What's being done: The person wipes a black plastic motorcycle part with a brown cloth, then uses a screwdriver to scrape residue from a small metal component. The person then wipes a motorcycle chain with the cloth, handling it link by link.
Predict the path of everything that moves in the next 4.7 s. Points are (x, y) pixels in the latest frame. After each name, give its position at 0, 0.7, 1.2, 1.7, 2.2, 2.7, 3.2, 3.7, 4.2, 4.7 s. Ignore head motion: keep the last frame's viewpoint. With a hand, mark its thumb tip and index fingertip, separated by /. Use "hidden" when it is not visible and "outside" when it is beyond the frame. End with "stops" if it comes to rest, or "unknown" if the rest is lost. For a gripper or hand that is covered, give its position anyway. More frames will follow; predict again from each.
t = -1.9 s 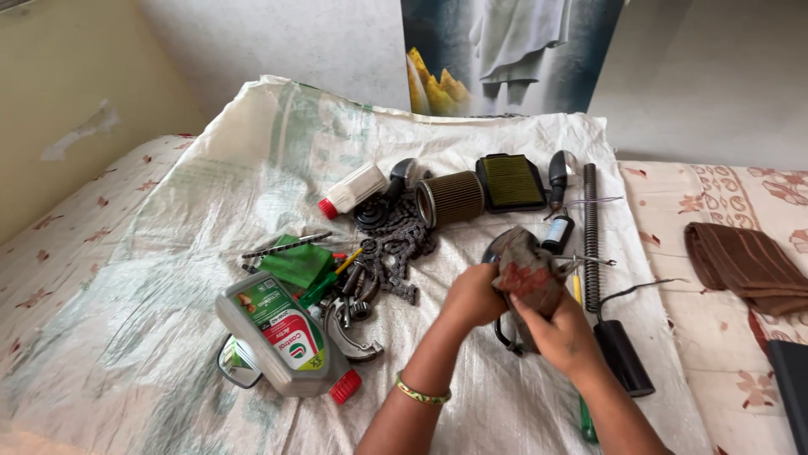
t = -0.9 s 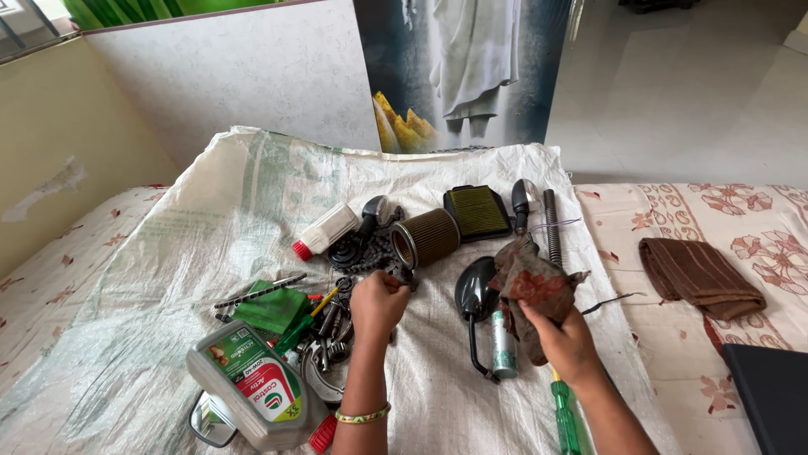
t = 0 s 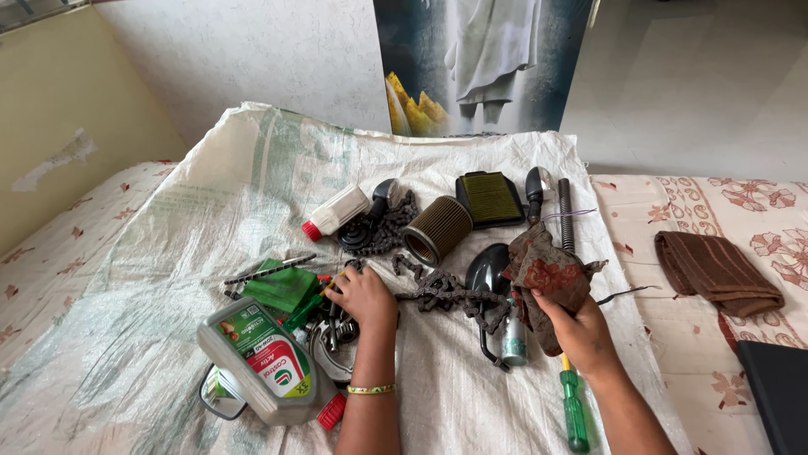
grey-brown rag with red stains: (547, 281) (552, 284) (571, 304) (593, 284) (542, 309) (554, 304) (550, 337) (585, 364) stops
long motorcycle chain: (442, 292) (442, 292) (442, 292) (442, 292) (442, 292) (485, 346) (468, 316) (484, 367) (479, 384) (518, 379)
small metal component: hidden (451, 272) (532, 289) (545, 306) hidden hidden hidden hidden hidden hidden
left hand: (370, 284)/(366, 278) (450, 281)/(454, 267) (549, 312)/(559, 278) (549, 321)/(533, 311) (518, 314)/(518, 320) (503, 280)/(511, 298) (437, 241)/(444, 221) (503, 280)/(509, 277) (452, 338)/(438, 288) (498, 305)/(499, 289)
right hand: (540, 294)/(532, 281) (543, 296)/(536, 281) (560, 309)/(549, 286) (580, 297)/(588, 275) (545, 344)/(538, 300) (540, 328)/(546, 292) (520, 366)/(528, 284) (536, 318)/(534, 309) (578, 311)/(571, 299) (608, 301)/(569, 282)

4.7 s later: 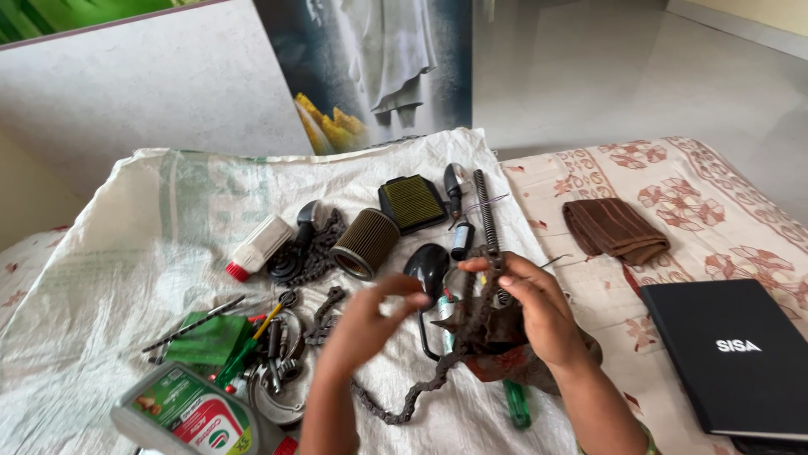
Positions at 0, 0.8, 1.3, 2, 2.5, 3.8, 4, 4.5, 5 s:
grey-brown rag with red stains: (511, 344) (514, 338) (445, 334) (518, 322) (469, 342) (446, 380) (419, 422) (498, 350) (544, 340)
long motorcycle chain: (423, 379) (382, 294) (432, 328) (359, 296) (345, 344) (386, 302) (355, 332) (368, 291) (436, 346)
left hand: (421, 306)/(421, 289) (391, 279)/(372, 278) (447, 330)/(428, 334) (328, 272)/(346, 284) (452, 337)/(446, 335) (391, 257)/(390, 257) (291, 270)/(303, 271) (257, 262)/(276, 258) (426, 277)/(415, 290)
right hand: (508, 280)/(473, 270) (505, 319)/(494, 304) (455, 304)/(427, 293) (501, 292)/(497, 281) (448, 311)/(440, 299) (427, 353)/(412, 333) (399, 426)/(382, 397) (473, 289)/(457, 303) (520, 272)/(509, 302)

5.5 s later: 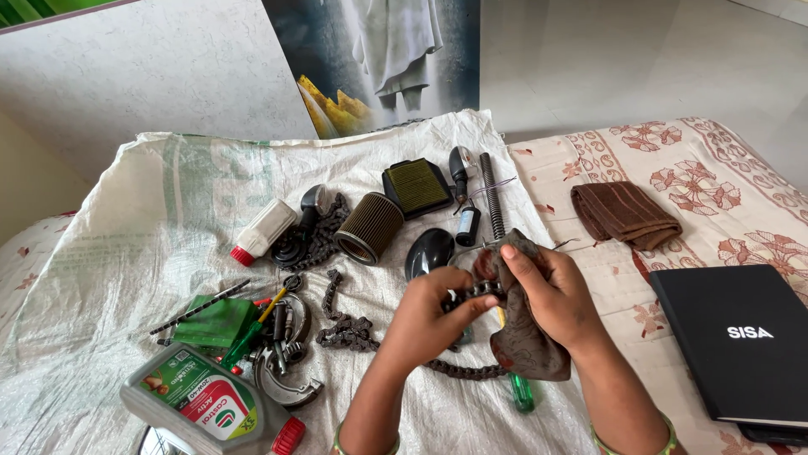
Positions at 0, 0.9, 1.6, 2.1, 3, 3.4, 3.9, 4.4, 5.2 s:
grey-brown rag with red stains: (524, 316) (498, 292) (454, 365) (483, 339) (551, 330) (531, 342) (523, 349) (483, 364) (542, 336)
long motorcycle chain: (442, 335) (451, 329) (393, 304) (376, 294) (428, 327) (425, 339) (447, 357) (422, 317) (425, 296)
left hand: (496, 305)/(472, 306) (507, 316)/(489, 301) (371, 260)/(371, 256) (277, 258)/(285, 259) (382, 315)/(365, 312) (379, 321)/(361, 318) (479, 333)/(473, 313) (441, 280)/(430, 273) (352, 245)/(364, 253)
right hand: (508, 252)/(506, 284) (523, 234)/(492, 237) (439, 365)/(430, 315) (482, 324)/(468, 280) (515, 305)/(514, 296) (491, 325)/(485, 303) (484, 328)/(481, 312) (457, 352)/(444, 323) (549, 313)/(542, 291)

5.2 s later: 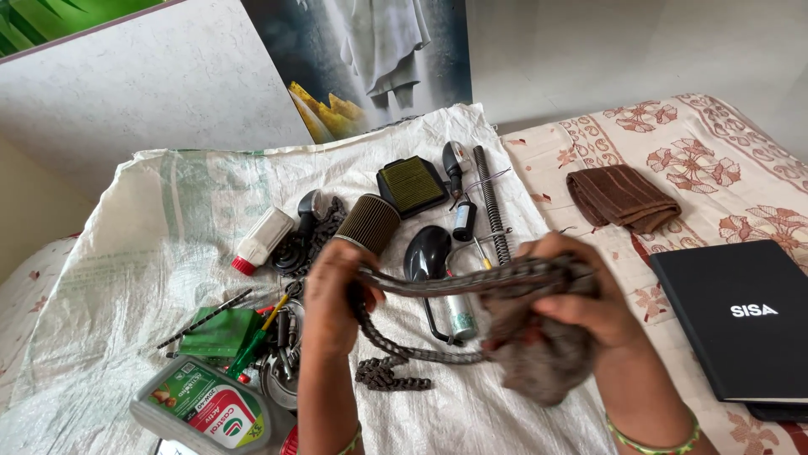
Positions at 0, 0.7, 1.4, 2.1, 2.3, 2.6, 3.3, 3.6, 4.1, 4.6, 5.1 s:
grey-brown rag with red stains: (540, 331) (556, 267) (534, 281) (527, 261) (513, 266) (510, 266) (525, 318) (530, 337) (523, 366) (517, 293) (549, 264)
long motorcycle chain: (423, 297) (508, 346) (458, 341) (478, 338) (481, 347) (451, 331) (453, 318) (445, 324) (441, 351) (458, 364) (471, 347)
left hand: (348, 249)/(361, 257) (521, 344)/(511, 302) (457, 295)/(463, 281) (493, 334)/(483, 298) (493, 316)/(481, 279) (447, 279)/(440, 257) (440, 308)/(455, 278) (429, 312)/(446, 288) (431, 348)/(448, 328) (459, 359)/(463, 335) (486, 336)/(489, 289)
right hand: (546, 308)/(538, 286) (586, 217)/(563, 217) (565, 228)/(541, 220) (578, 225)/(542, 210) (557, 230)/(530, 219) (556, 230)/(523, 221) (539, 258)/(514, 238) (532, 293)/(506, 258) (507, 334)/(479, 293) (542, 244)/(527, 230) (596, 226)/(570, 221)

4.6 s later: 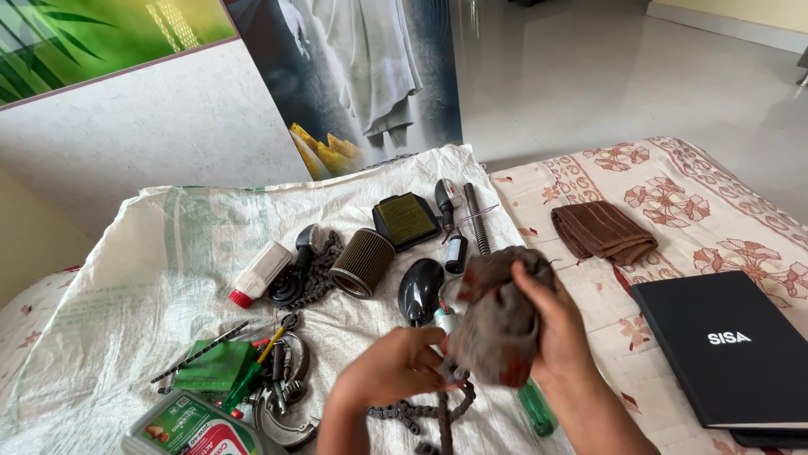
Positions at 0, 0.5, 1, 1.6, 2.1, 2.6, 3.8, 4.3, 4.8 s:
grey-brown rag with red stains: (499, 318) (528, 290) (544, 353) (528, 396) (471, 422) (473, 427) (466, 351) (450, 348) (455, 358)
long motorcycle chain: (444, 389) (457, 372) (451, 345) (422, 361) (400, 356) (392, 350) (421, 335) (419, 344) (420, 326)
left hand: (446, 385)/(450, 361) (471, 361)/(474, 316) (415, 309)/(422, 295) (392, 291)/(394, 277) (361, 290)/(360, 274) (343, 284)/(339, 269) (425, 304)/(419, 302) (411, 304)/(397, 309) (420, 324)/(405, 326)
right hand: (519, 271)/(506, 258) (568, 254)/(545, 249) (505, 317)/(499, 301) (453, 369)/(475, 361) (412, 383)/(434, 360) (411, 373)/(431, 366) (439, 311)/(452, 310) (424, 339)/(436, 326) (434, 325)/(449, 318)

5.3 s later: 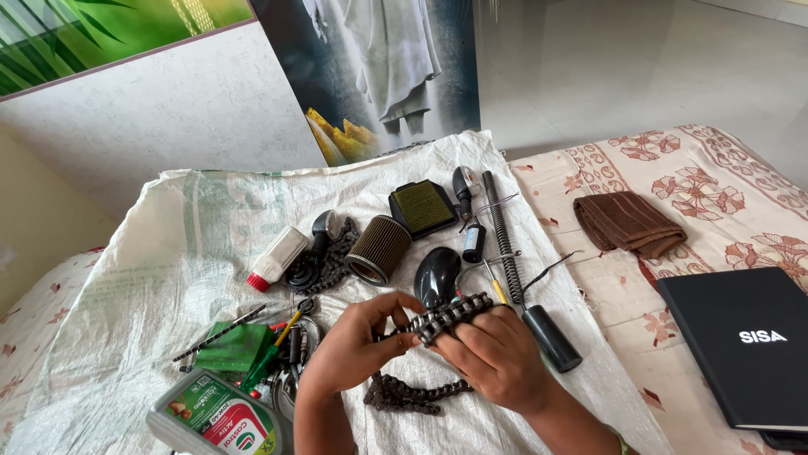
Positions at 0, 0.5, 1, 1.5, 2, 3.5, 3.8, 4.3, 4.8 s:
grey-brown rag with red stains: (500, 363) (521, 379) (520, 363) (535, 381) (488, 368) (483, 314) (460, 395) (428, 372) (501, 400)
long motorcycle chain: (429, 329) (437, 329) (440, 343) (440, 336) (437, 311) (428, 334) (424, 326) (409, 338) (417, 343)
left hand: (422, 338)/(418, 315) (426, 308)/(421, 294) (431, 330)/(430, 312) (429, 320)/(433, 301) (426, 295)/(417, 281) (417, 332)/(425, 306) (419, 332)/(434, 289) (415, 320)/(423, 308) (404, 303)/(406, 286)
right hand: (440, 351)/(444, 337) (460, 339)/(448, 291) (483, 312)/(477, 310) (476, 339)/(471, 299) (462, 305)/(463, 306) (417, 362)/(428, 348) (427, 343)/(435, 333) (424, 366)/(421, 348) (434, 374)/(427, 308)

